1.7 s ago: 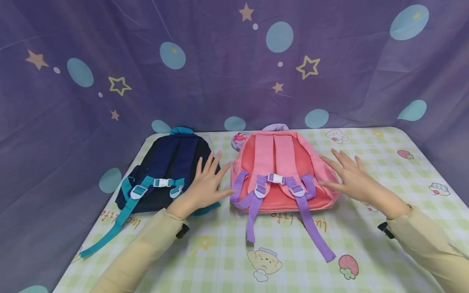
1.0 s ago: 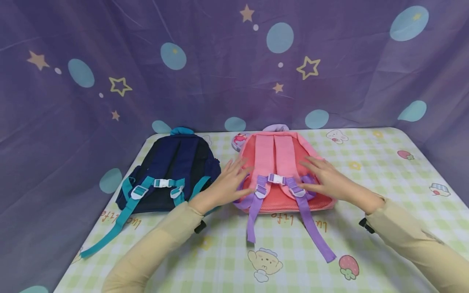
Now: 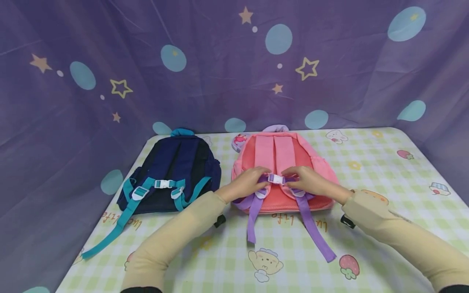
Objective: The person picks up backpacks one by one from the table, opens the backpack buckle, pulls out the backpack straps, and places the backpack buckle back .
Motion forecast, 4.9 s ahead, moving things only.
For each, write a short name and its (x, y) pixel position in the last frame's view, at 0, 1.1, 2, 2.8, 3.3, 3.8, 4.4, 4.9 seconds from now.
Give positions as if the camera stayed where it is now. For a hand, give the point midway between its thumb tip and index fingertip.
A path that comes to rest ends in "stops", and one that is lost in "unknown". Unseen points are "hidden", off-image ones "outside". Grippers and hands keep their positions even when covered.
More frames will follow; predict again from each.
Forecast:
left hand: (265, 178) (269, 176) (270, 176) (270, 177) (270, 178) (266, 177) (261, 171) (257, 167)

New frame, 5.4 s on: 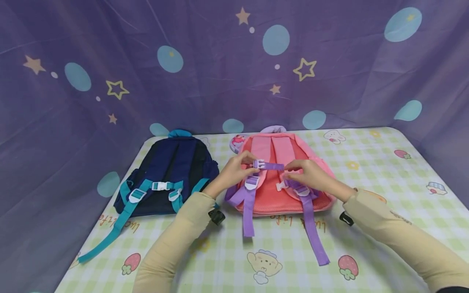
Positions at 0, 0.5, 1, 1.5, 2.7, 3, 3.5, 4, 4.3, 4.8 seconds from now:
left hand: (253, 166) (254, 168) (256, 169) (257, 171) (260, 173) stops
right hand: (280, 172) (270, 166) (266, 168) (267, 170) (267, 170) (269, 170) (270, 171) (267, 171) (267, 170) (271, 170)

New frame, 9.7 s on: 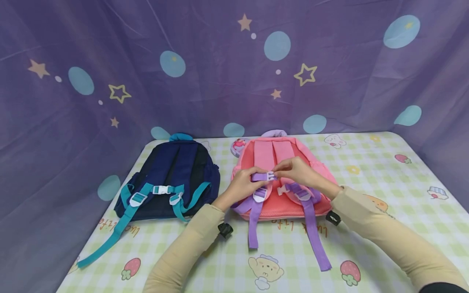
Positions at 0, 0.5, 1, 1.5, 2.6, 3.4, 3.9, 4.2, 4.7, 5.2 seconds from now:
left hand: (263, 178) (263, 178) (263, 178) (264, 179) (262, 177) (262, 180) (262, 182) (262, 186) (265, 191) (264, 182)

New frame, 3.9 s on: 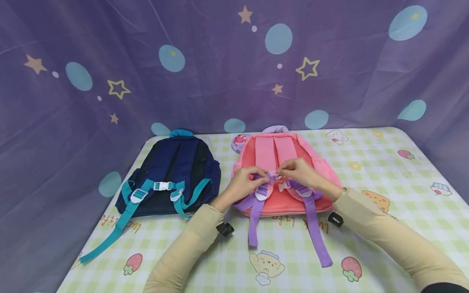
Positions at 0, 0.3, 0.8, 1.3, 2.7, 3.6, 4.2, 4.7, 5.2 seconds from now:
right hand: (272, 173) (272, 174) (274, 176) (275, 176) (277, 181) (280, 187) (283, 190) (287, 193) (289, 198)

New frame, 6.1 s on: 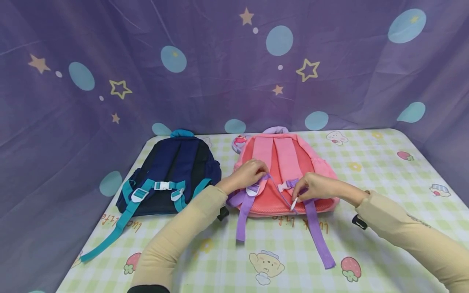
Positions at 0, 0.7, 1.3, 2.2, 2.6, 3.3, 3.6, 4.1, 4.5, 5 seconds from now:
pink backpack with purple straps: (282, 173) (282, 174) (283, 173) (283, 173) (283, 173) (286, 173) (295, 173) (310, 173) (322, 174) (334, 174)
left hand: (262, 173) (262, 176) (255, 180) (244, 200) (245, 203) (251, 202) (260, 203) (276, 203) (289, 203) (303, 203)
right hand: (291, 202) (290, 200) (296, 190) (306, 196) (307, 202) (310, 203) (319, 203) (337, 206) (352, 206) (367, 206)

